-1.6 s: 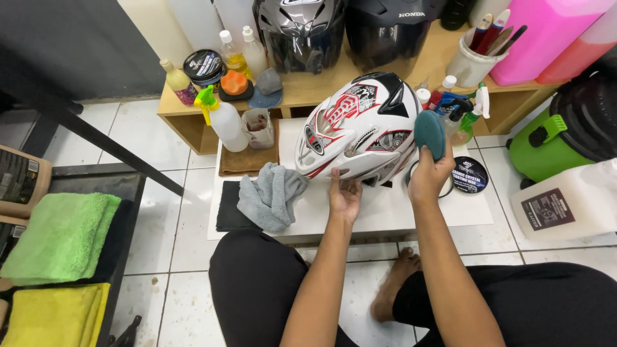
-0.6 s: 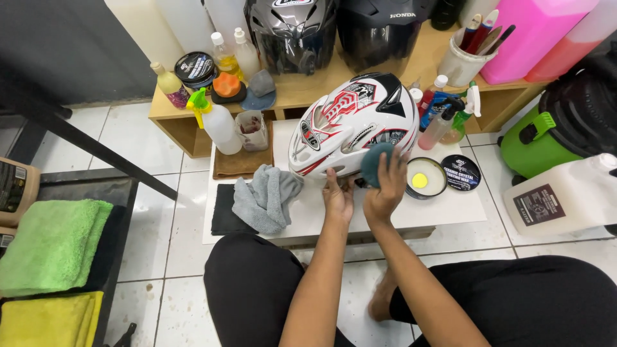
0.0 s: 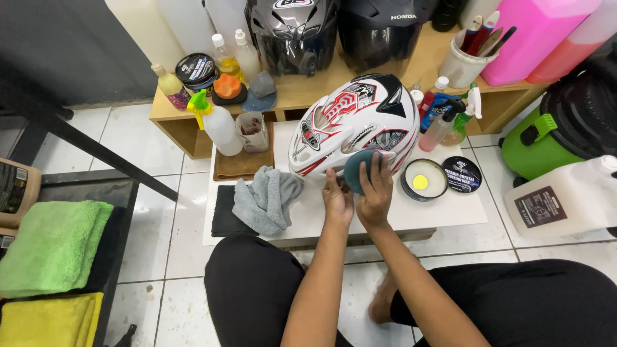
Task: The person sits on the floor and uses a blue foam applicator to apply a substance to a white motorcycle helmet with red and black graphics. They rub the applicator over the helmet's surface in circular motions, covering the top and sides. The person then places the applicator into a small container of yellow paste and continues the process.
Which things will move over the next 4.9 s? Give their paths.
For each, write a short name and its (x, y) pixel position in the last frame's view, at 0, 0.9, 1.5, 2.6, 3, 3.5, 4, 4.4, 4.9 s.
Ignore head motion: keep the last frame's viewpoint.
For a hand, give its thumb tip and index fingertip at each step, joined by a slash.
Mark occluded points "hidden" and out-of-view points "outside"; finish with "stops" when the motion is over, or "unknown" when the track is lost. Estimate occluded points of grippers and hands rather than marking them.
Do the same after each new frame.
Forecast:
white helmet with red and black graphics: (357, 127) (353, 126) (352, 141) (362, 141) (359, 142) (358, 141) (359, 144) (360, 144) (364, 144)
round teal-blue foam applicator pad: (364, 172) (363, 176) (442, 122) (431, 96) (418, 96) (417, 91) (422, 98) (418, 98) (424, 103)
left hand: (330, 165)/(341, 167) (323, 164)/(335, 167) (308, 173)/(321, 174) (299, 137)/(311, 149) (294, 143)/(309, 158) (304, 141)/(301, 161) (313, 127)/(304, 140) (329, 128)/(305, 133) (335, 137)/(310, 133)
right hand: (373, 179)/(360, 162) (373, 180)/(356, 167) (431, 137)/(451, 129) (432, 101)/(429, 108) (418, 115)/(421, 98) (416, 105)/(416, 92) (426, 109)/(430, 104) (416, 108)/(419, 105) (421, 115)/(424, 108)

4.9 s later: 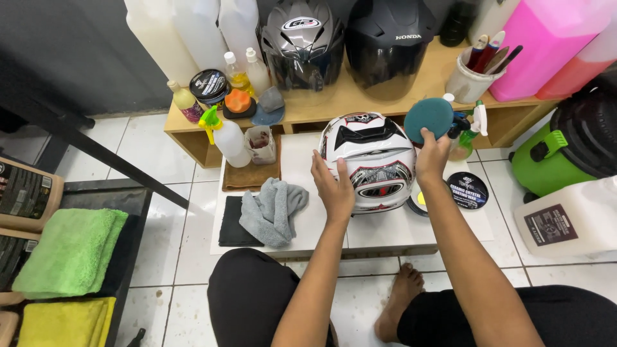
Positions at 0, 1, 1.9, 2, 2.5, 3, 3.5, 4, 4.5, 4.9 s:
round teal-blue foam applicator pad: (429, 121) (415, 108) (345, 173) (346, 153) (349, 155) (344, 189) (347, 183) (354, 175) (358, 153) (390, 141)
left hand: (339, 156)/(315, 151) (379, 175)/(321, 143) (329, 190)/(351, 189) (329, 191)/(351, 190) (331, 191)/(350, 189) (321, 193)/(349, 185) (326, 195)/(349, 191) (333, 196)/(350, 191) stops
right hand: (426, 134)/(430, 126) (417, 120)/(417, 118) (360, 179)/(335, 180) (362, 158)/(337, 150) (359, 164)/(340, 162) (351, 202)/(337, 201) (355, 191)/(336, 193) (369, 179)/(344, 178) (372, 164)/(350, 146) (402, 159)/(396, 131)

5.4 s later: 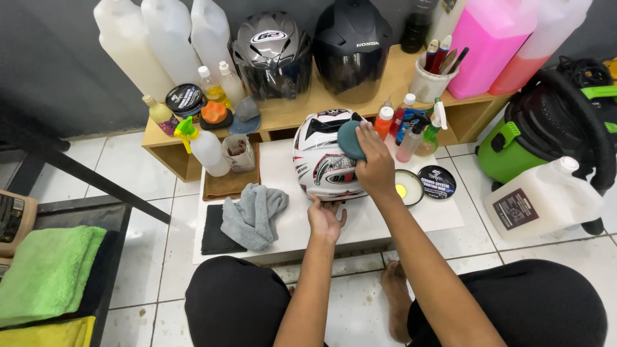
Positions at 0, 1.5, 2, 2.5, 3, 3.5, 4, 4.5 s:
round teal-blue foam applicator pad: (353, 140) (367, 136) (357, 139) (365, 139) (375, 141) (368, 139) (363, 143) (355, 146)
right hand: (367, 153)/(356, 126) (376, 157)/(367, 124) (370, 154)/(354, 126) (378, 156)/(364, 126) (384, 159)/(380, 128) (378, 159)/(372, 128) (372, 164)/(363, 130) (366, 165)/(350, 133)

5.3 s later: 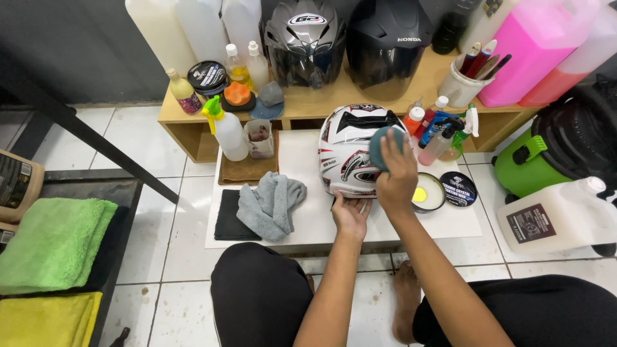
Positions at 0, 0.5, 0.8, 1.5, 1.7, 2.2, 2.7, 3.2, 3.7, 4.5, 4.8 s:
round teal-blue foam applicator pad: (387, 147) (374, 150) (362, 157) (409, 156) (390, 153) (389, 149) (379, 152) (347, 169) (382, 157) (409, 166) (407, 165)
right hand: (394, 171)/(380, 138) (383, 171)/(361, 142) (372, 171)/(348, 152) (412, 174)/(412, 143) (398, 172)/(386, 141) (399, 169)/(388, 137) (386, 172)/(368, 144) (347, 177)/(329, 170) (387, 173)/(375, 148) (409, 184)/(416, 154) (409, 182)/(414, 152)

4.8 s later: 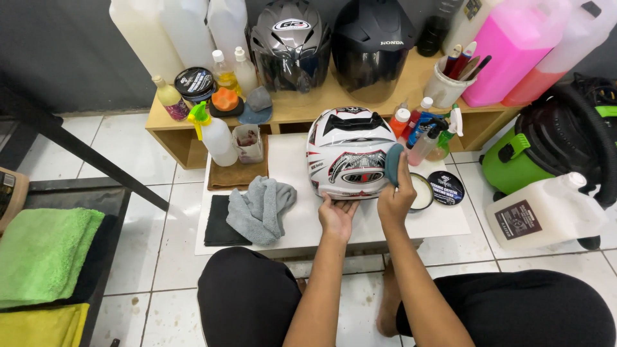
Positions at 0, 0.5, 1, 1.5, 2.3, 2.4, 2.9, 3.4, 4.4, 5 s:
round teal-blue foam applicator pad: (394, 165) (367, 167) (338, 164) (337, 167) (350, 162) (346, 176) (353, 184) (357, 174) (378, 169) (391, 186)
right hand: (398, 181)/(401, 152) (372, 183)/(357, 159) (351, 172)/(324, 165) (348, 178)/(324, 169) (364, 171)/(340, 164) (359, 191)/(337, 188) (362, 199)/(343, 196) (372, 179)/(348, 180) (382, 187)/(378, 156) (389, 199)/(399, 174)

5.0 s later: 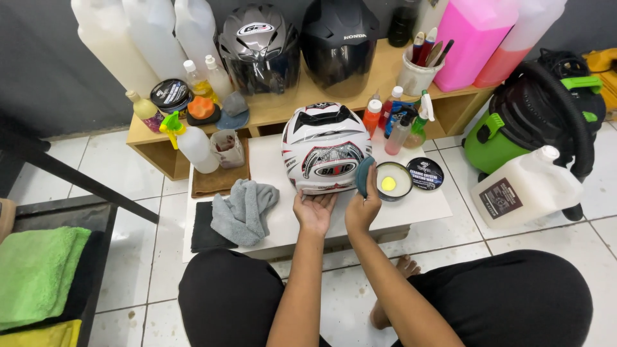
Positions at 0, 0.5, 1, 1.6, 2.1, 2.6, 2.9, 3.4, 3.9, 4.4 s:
round teal-blue foam applicator pad: (364, 176) (368, 177) (351, 171) (351, 171) (351, 180) (343, 186) (354, 168) (354, 145) (355, 140) (357, 134)
right hand: (365, 189)/(370, 164) (365, 192)/(376, 166) (355, 186)/(357, 158) (357, 182)/(350, 161) (355, 193)/(345, 171) (347, 197)/(338, 180) (358, 180)/(353, 157) (362, 164)/(351, 132) (365, 161)/(353, 127) (366, 155)/(357, 121)

